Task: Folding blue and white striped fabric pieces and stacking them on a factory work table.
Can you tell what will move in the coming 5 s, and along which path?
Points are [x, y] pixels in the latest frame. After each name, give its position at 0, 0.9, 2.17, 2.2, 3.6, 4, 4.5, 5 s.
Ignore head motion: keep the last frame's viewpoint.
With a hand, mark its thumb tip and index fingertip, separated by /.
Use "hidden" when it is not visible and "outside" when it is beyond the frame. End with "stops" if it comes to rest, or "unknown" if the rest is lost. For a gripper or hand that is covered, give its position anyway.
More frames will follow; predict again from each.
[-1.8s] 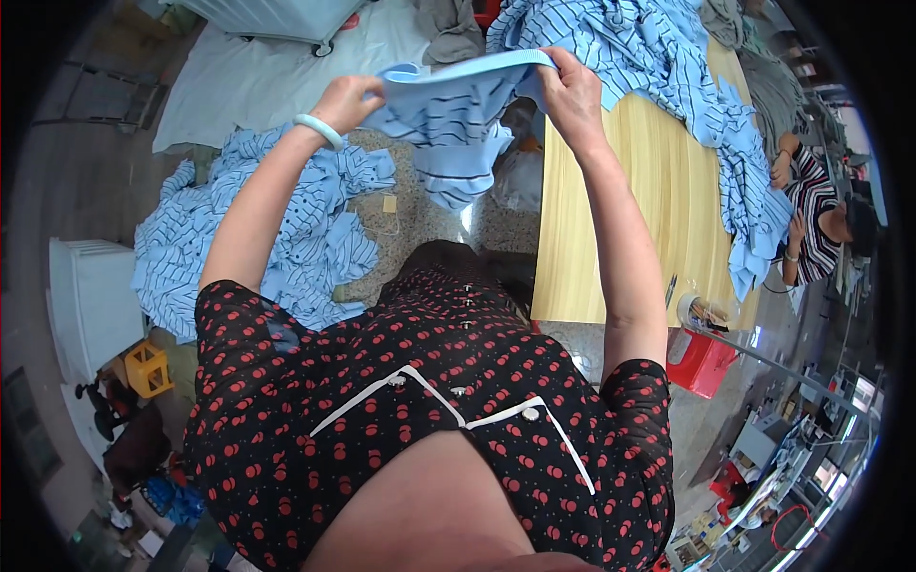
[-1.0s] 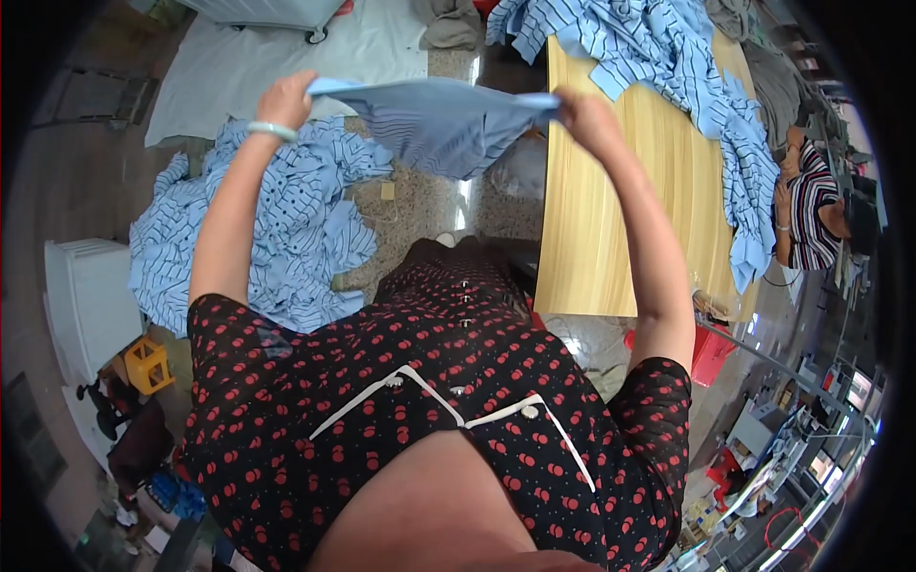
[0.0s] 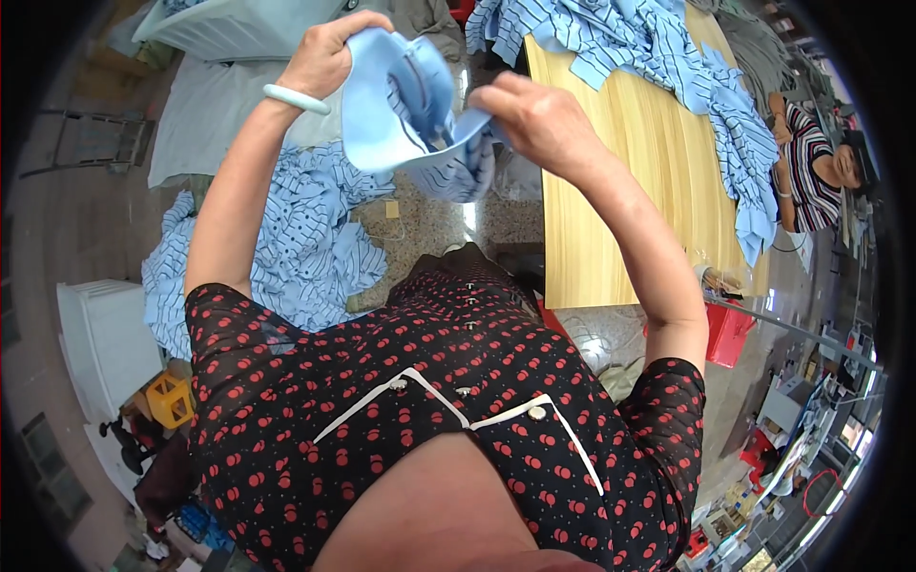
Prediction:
light blue striped shirt: [426, 122] [524, 136] [619, 203] [618, 205] [628, 210] [641, 200] stops
left hand: [370, 39]/[385, 28] [536, 56]/[542, 46] [550, 114]/[547, 111] [553, 117]/[552, 113] [596, 127]/[590, 135] [599, 130]/[590, 133] [597, 136]/[592, 137] [595, 140]/[591, 142]
right hand: [507, 111]/[486, 103] [588, 101]/[611, 53] [636, 246]/[651, 239] [635, 246]/[651, 238] [578, 155]/[577, 156] [604, 139]/[602, 137] stops

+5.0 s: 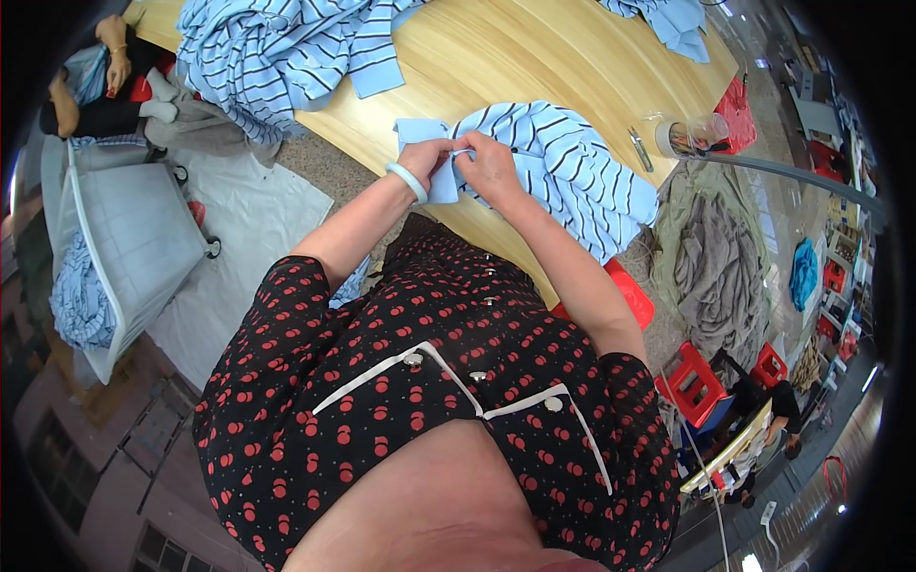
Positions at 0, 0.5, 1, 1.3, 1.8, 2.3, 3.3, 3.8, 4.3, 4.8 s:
left hand: [454, 144]/[453, 146] [451, 149]/[447, 148] [459, 149]/[449, 154] [454, 153]/[449, 153] [451, 148]/[448, 149] [447, 143]/[442, 148] [459, 153]/[449, 144] [469, 143]/[459, 147] [468, 161]/[455, 156] [476, 141]/[467, 151]
right hand: [465, 155]/[461, 146] [469, 156]/[462, 146] [469, 151]/[467, 147] [468, 159]/[465, 154] [470, 150]/[463, 142] [470, 149]/[462, 142] [465, 181]/[470, 176] [478, 159]/[475, 158] [481, 167]/[477, 161] [487, 154]/[487, 147]

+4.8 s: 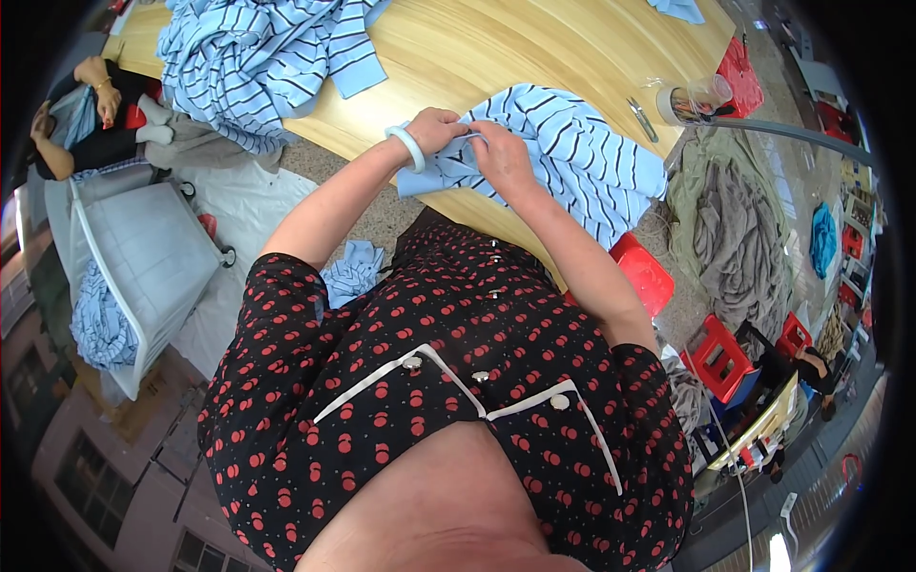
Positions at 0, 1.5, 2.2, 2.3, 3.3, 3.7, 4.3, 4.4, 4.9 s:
light blue striped shirt: [550, 150] [550, 152] [564, 157] [561, 156] [572, 160] [567, 166] [563, 154] [562, 158] [556, 152]
left hand: [466, 128]/[459, 139] [455, 138]/[454, 135] [478, 145]/[468, 127] [474, 145]/[470, 129] [489, 130]/[476, 129] [490, 141]/[478, 137] [476, 132]/[475, 131] [475, 132]/[473, 130] [492, 136]/[472, 127]
right hand: [478, 140]/[478, 133] [478, 146]/[475, 142] [485, 151]/[489, 154] [485, 151]/[488, 154] [494, 138]/[493, 132] [495, 143]/[496, 145] [500, 134]/[493, 129] [496, 137]/[492, 129] [501, 163]/[504, 155]

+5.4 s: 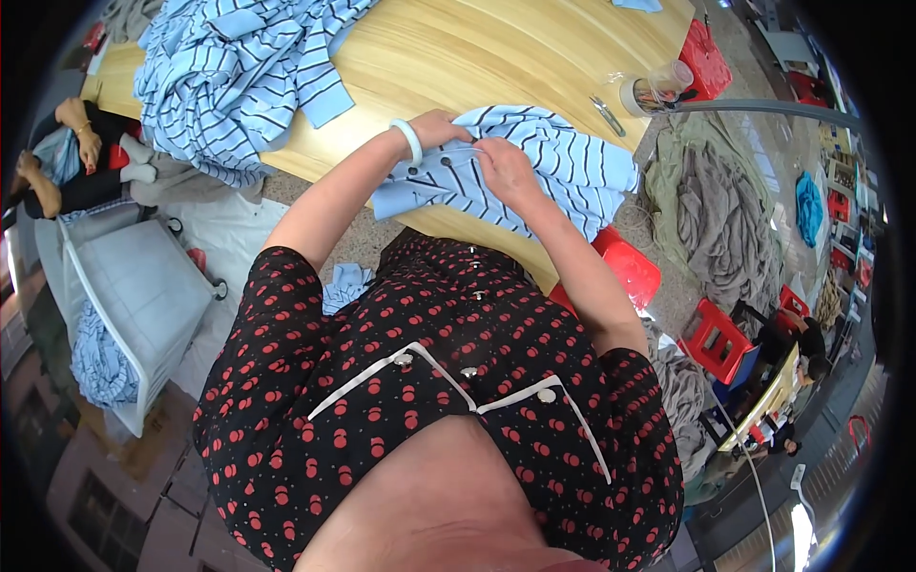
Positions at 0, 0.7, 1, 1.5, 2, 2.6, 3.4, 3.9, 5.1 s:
light blue striped shirt: [532, 164] [535, 162] [538, 162] [535, 166] [541, 165] [551, 174] [540, 167] [528, 172] [523, 175]
left hand: [468, 141]/[470, 141] [475, 146]/[476, 149] [481, 142]/[479, 148] [484, 155]/[480, 150] [481, 143]/[470, 141] [486, 141]/[477, 143] [478, 157]/[471, 153] [476, 159]/[474, 152] [502, 165]/[498, 151]
right hand: [481, 156]/[478, 152] [486, 163]/[482, 156] [489, 163]/[486, 157] [494, 169]/[488, 164] [483, 159]/[482, 152] [491, 153]/[493, 150] [496, 160]/[497, 160] [500, 162]/[492, 151] [524, 171]/[521, 170]

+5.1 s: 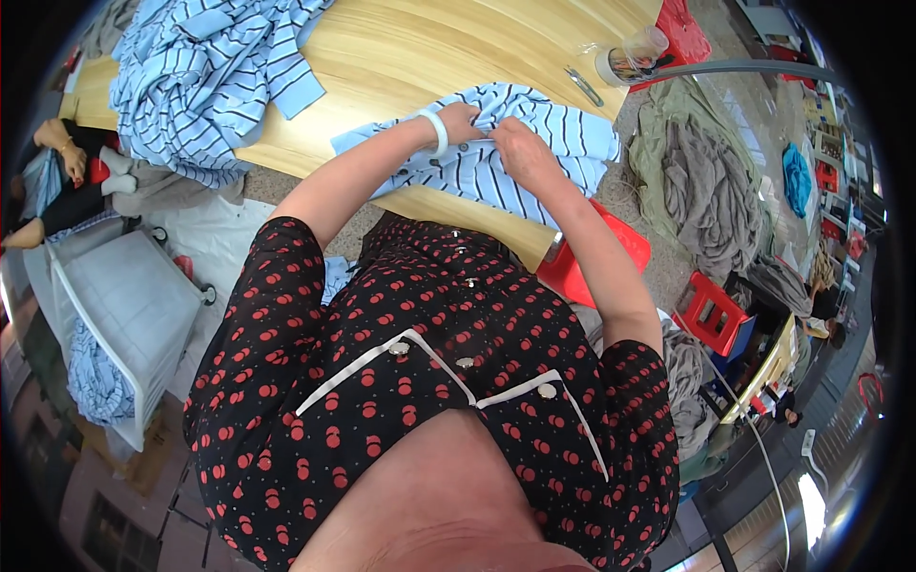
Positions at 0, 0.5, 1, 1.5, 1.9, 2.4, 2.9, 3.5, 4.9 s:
left hand: [478, 142]/[474, 128] [479, 134]/[474, 121] [487, 133]/[476, 126] [486, 123]/[470, 117] [488, 120]/[473, 119] [486, 133]/[474, 134] [486, 149]/[470, 144] [478, 138]/[471, 136] [473, 132]/[477, 131]
right hand: [501, 144]/[498, 144] [498, 136]/[492, 130] [499, 140]/[492, 135] [500, 125]/[497, 119] [492, 134]/[490, 128] [495, 140]/[493, 136] [493, 141]/[492, 138] [494, 138]/[490, 134] [495, 119]/[495, 103]

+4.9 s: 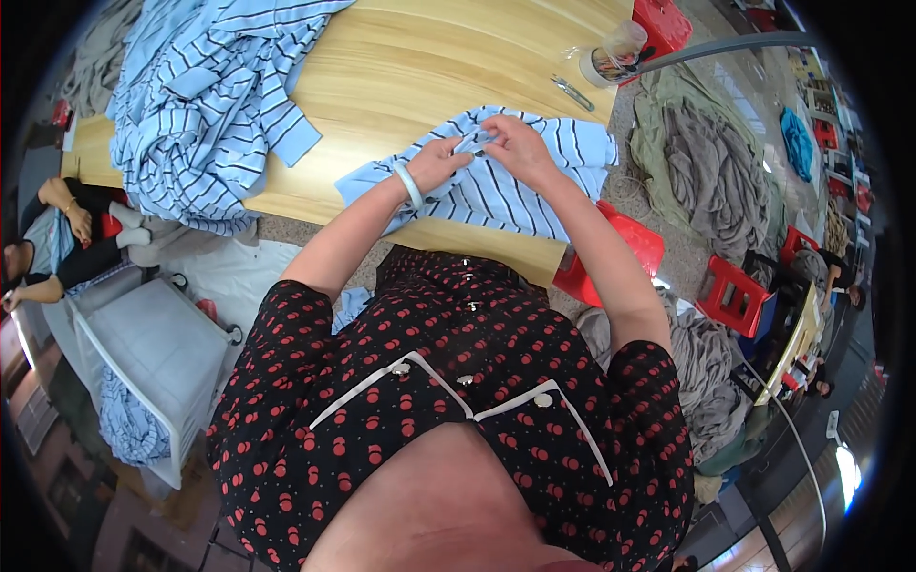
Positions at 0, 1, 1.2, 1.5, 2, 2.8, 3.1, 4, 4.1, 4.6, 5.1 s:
light blue striped shirt: [494, 174] [456, 328] [406, 444] [372, 538] hidden hidden hidden hidden hidden hidden hidden
light blue striped shirt: hidden hidden hidden hidden [203, 68] [204, 41] [218, 24] [236, 10] stops
light blue striped shirt: hidden hidden hidden hidden [192, 166] [192, 166] [192, 166] [186, 134] [159, 134] [50, 160] [324, 121]
left hand: [470, 158]/[475, 156] [372, 344]/[368, 327] [371, 497]/[352, 501] outside/[397, 571] [218, 265]/[210, 271] [127, 80]/[136, 71] outside [155, 137]/[155, 145] [127, 120]/[132, 126] unknown
right hand: [489, 143]/[487, 126] [498, 166]/[488, 138] [453, 193]/[440, 166] [449, 215]/[430, 193] [504, 218]/[482, 181] [489, 230]/[483, 179] [454, 198]/[459, 170] [418, 173]/[425, 185] [414, 172]/[423, 183] [375, 154]/[381, 162] [442, 99]/[440, 98]

